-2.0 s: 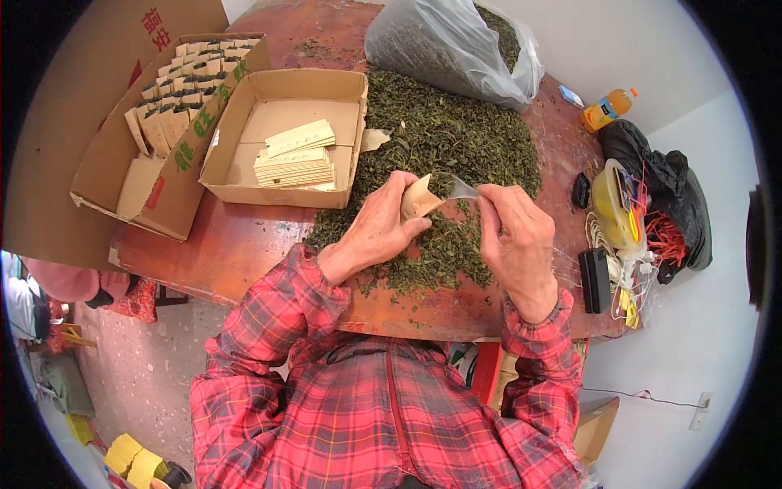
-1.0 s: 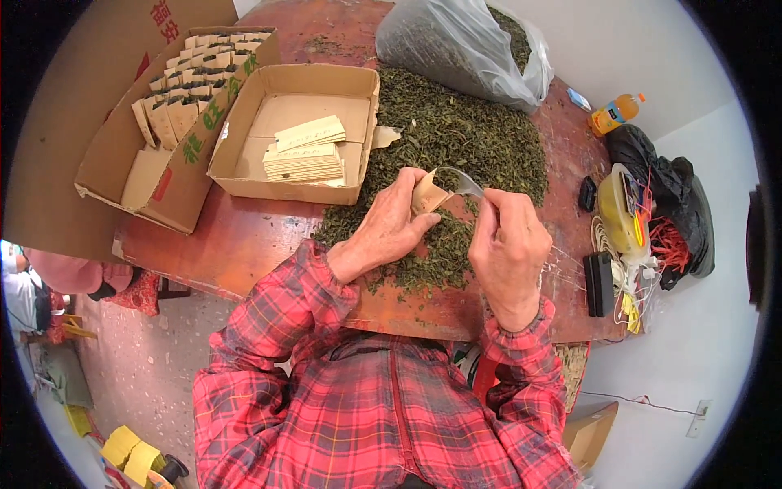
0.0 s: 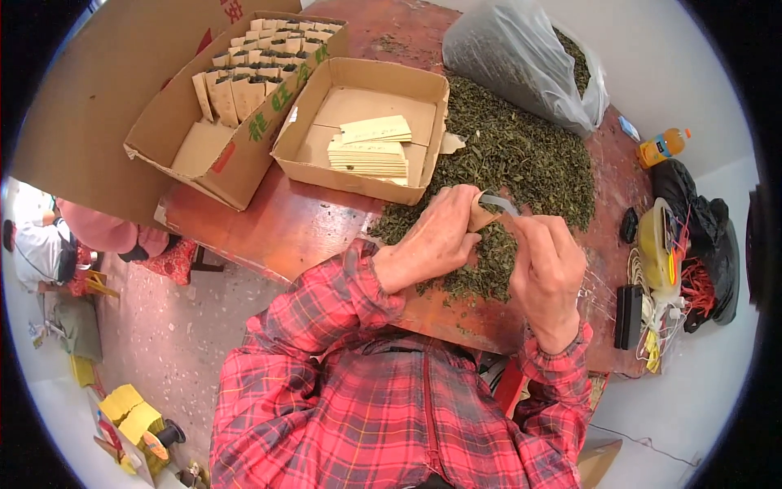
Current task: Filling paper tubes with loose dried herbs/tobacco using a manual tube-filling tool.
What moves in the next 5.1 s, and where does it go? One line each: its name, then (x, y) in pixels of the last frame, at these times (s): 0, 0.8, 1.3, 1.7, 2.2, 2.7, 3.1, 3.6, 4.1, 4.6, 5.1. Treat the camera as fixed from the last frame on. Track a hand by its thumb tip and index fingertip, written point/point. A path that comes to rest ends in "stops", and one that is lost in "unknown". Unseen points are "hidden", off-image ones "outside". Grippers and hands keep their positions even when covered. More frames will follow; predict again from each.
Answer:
clear plastic spoon: (505, 204) (502, 217) (502, 217) (507, 223) (502, 222) (501, 213) (508, 202) (510, 196) (510, 204) (503, 208) (496, 209)
left hand: (476, 235)/(479, 195) (465, 244)/(473, 206) (461, 243)/(474, 203) (462, 244)/(473, 203) (464, 244)/(475, 203) (461, 238)/(475, 195) (456, 233)/(470, 188) (459, 233)/(470, 185) (458, 235)/(471, 188) (463, 237)/(470, 196) (470, 243)/(469, 201)
right hand: (526, 231)/(520, 219) (526, 251)/(517, 228) (524, 254)/(516, 225) (534, 257)/(523, 229) (525, 250)/(514, 227) (525, 239)/(513, 215) (537, 237)/(528, 211) (534, 227)/(529, 206) (537, 232)/(529, 211) (516, 226)/(518, 214) (508, 221)/(511, 213)

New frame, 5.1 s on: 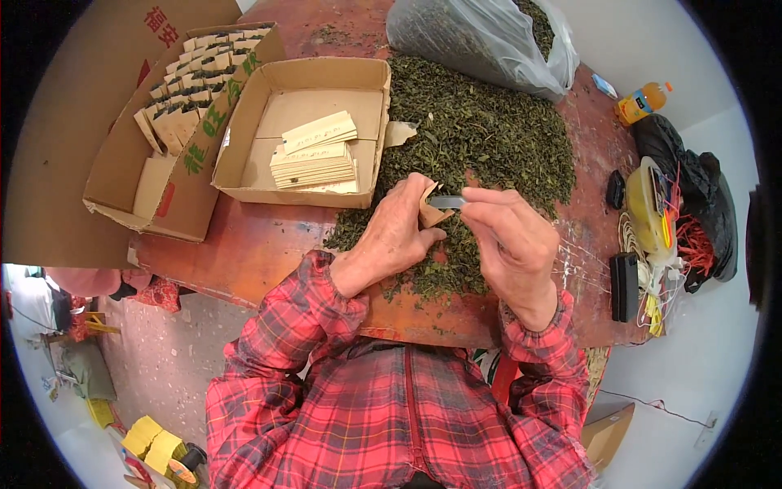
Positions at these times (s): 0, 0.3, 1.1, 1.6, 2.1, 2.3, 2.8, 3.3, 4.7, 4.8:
clear plastic spoon: (455, 202) (449, 203) (445, 202) (440, 205) (471, 198) (493, 193) (485, 230) (469, 212) (491, 189) (487, 186)
left hand: (439, 235)/(430, 191) (438, 233)/(434, 188) (437, 230)/(434, 188) (434, 234)/(432, 195) (438, 228)/(433, 188) (438, 231)/(431, 189) (431, 224)/(419, 178) (431, 224)/(420, 181) (435, 223)/(429, 181) (434, 222)/(428, 180)
right hand: (471, 212)/(471, 205) (470, 212)/(462, 205) (467, 217)/(456, 209) (460, 223)/(451, 211) (486, 217)/(479, 209) (512, 209)/(510, 203) (498, 229)/(503, 228) (476, 216)/(487, 214) (506, 193)/(510, 190) (501, 193)/(504, 189)

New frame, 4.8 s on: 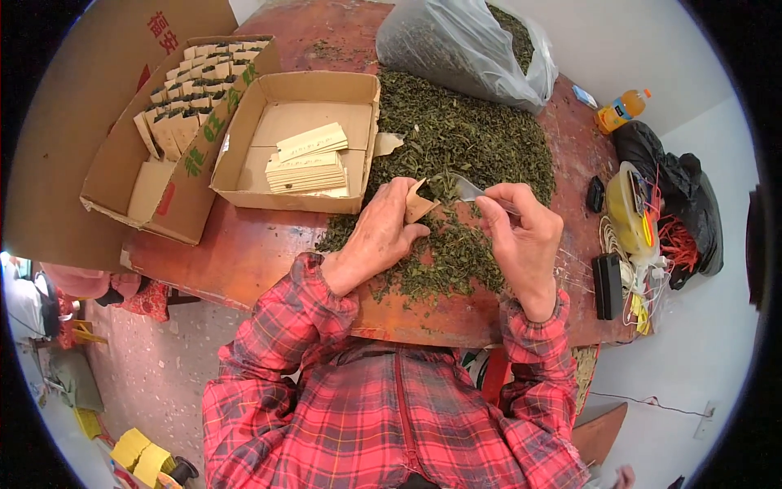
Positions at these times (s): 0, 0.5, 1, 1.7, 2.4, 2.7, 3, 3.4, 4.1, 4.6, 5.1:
small kraft paper pouch: (417, 204) (422, 202) (423, 203) (420, 208) (417, 209) (417, 213) (415, 212) (415, 213) (414, 212) (421, 209) (357, 198)
clear plastic spoon: (470, 191) (471, 186) (467, 188) (442, 197) (442, 198) (438, 204) (437, 206) (432, 208) (450, 204) (445, 204) (504, 197)
left hand: (421, 228)/(415, 188) (425, 230)/(418, 180) (424, 230)/(416, 182) (426, 233)/(419, 188) (417, 235)/(419, 188) (414, 237)/(416, 189) (409, 235)/(414, 188) (407, 234)/(415, 189) (411, 232)/(412, 189) (412, 233)/(415, 191) (362, 236)/(340, 171)
right hand: (484, 197)/(487, 193) (484, 195)/(488, 190) (483, 199)/(485, 195) (457, 215)/(453, 211) (462, 215)/(457, 207) (460, 221)/(453, 212) (456, 226)/(448, 218) (450, 226)/(445, 219) (470, 219)/(468, 215) (472, 228)/(461, 217) (523, 219)/(523, 215)

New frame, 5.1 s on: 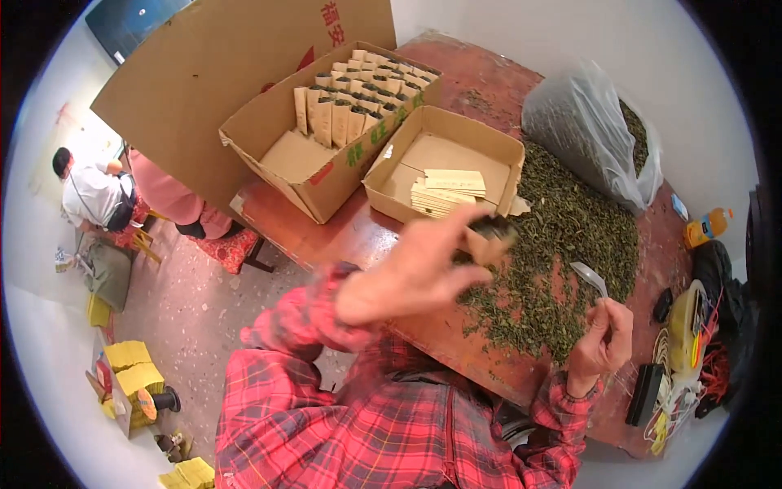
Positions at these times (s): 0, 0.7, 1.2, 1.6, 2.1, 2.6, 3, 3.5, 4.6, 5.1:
small kraft paper pouch: (486, 242) (288, 111) (296, 115) (299, 113) (311, 118) stops
clear plastic spoon: (595, 280) (582, 279) (575, 280) (569, 281) (531, 291) (517, 301) (517, 298) (533, 323) stops
small kraft paper pouch: (453, 178) (453, 178) (453, 178) (453, 178) (453, 178) (461, 177) (461, 168) (513, 198) (540, 291) (531, 296)
left hand: (481, 274)/(484, 216) (299, 127)/(290, 117) (306, 131)/(292, 121) (299, 128)/(292, 117) (450, 169)/(453, 150) (447, 182)/(446, 168) (450, 174)/(443, 154) (483, 213)/(498, 176) (536, 292)/(545, 309) (523, 336)/(530, 322)
right hand: (603, 304)/(604, 300) (591, 297)/(592, 292) (586, 296)/(586, 291) (581, 298)/(582, 292) (548, 298)/(547, 295) (531, 312)/(535, 306) (534, 314)/(539, 304) (548, 309)/(558, 286) (552, 297)/(552, 300) (544, 296)/(548, 302)

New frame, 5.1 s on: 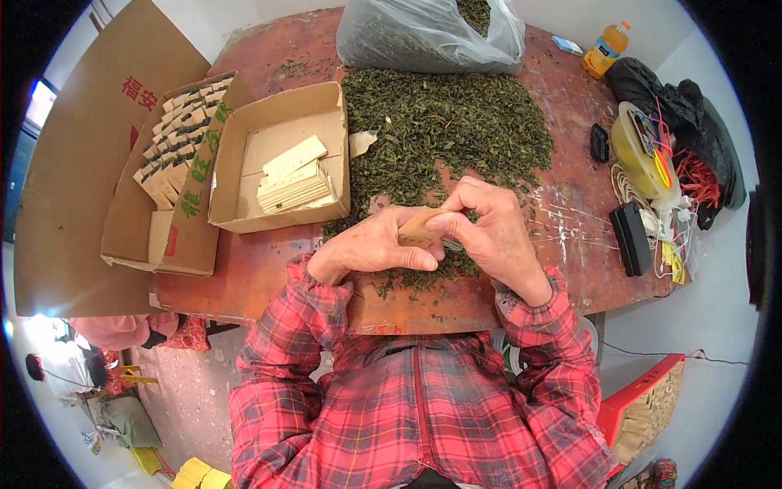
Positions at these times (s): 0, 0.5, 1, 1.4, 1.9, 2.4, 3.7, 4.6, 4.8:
small kraft paper pouch: (419, 226) (431, 205) (427, 201) (428, 207) (430, 207) (422, 200) (427, 199) (415, 208) (411, 207)
left hand: (438, 269)/(443, 247) (441, 229)/(428, 175) (433, 222)/(429, 192) (433, 227)/(424, 182) (434, 229)/(428, 181) (422, 220)/(418, 180) (423, 217)/(423, 177) (431, 217)/(420, 200) (430, 215)/(415, 205)
right hand: (435, 216)/(445, 219) (427, 204)/(455, 209) (427, 207)/(445, 208) (444, 204)/(445, 200) (442, 204)/(447, 207) (432, 199)/(440, 197) (437, 223)/(435, 205) (418, 229)/(421, 210) (421, 225)/(420, 205)

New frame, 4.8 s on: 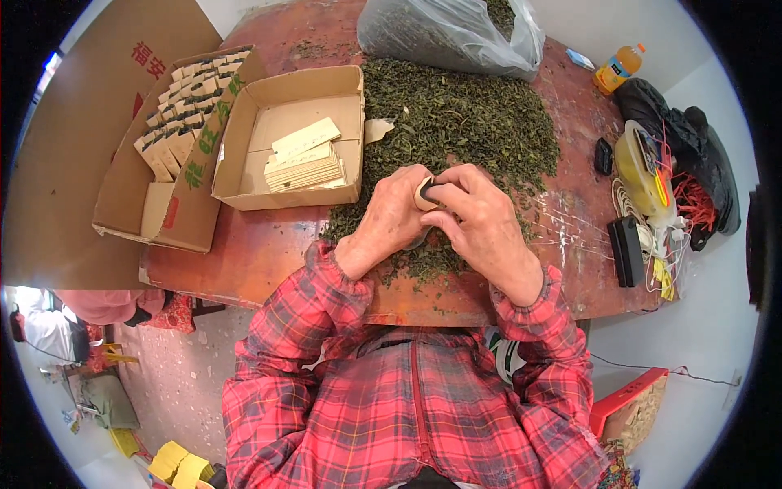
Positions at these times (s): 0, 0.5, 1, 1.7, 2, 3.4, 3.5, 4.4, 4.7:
clear plastic spoon: (420, 240) (420, 240) (420, 240) (433, 221) (441, 219) (455, 163) (462, 163) (467, 175) (458, 175)
small kraft paper pouch: (423, 197) (422, 192) (420, 189) (417, 188) (413, 188) (416, 183) (418, 182) (425, 182) (428, 181)
left hand: (440, 207)/(426, 196) (439, 209)/(419, 189) (441, 211)/(418, 182) (439, 206)/(414, 183) (440, 207)/(411, 184) (436, 201)/(409, 180) (438, 202)/(410, 180) (442, 204)/(416, 178) (441, 203)/(417, 179)
right hand: (432, 215)/(434, 195) (447, 204)/(445, 181) (459, 211)/(452, 196) (448, 215)/(451, 208) (459, 209)/(464, 206) (474, 164)/(478, 164) (483, 164)/(487, 164) (496, 175)/(504, 176) (490, 176)/(496, 175)

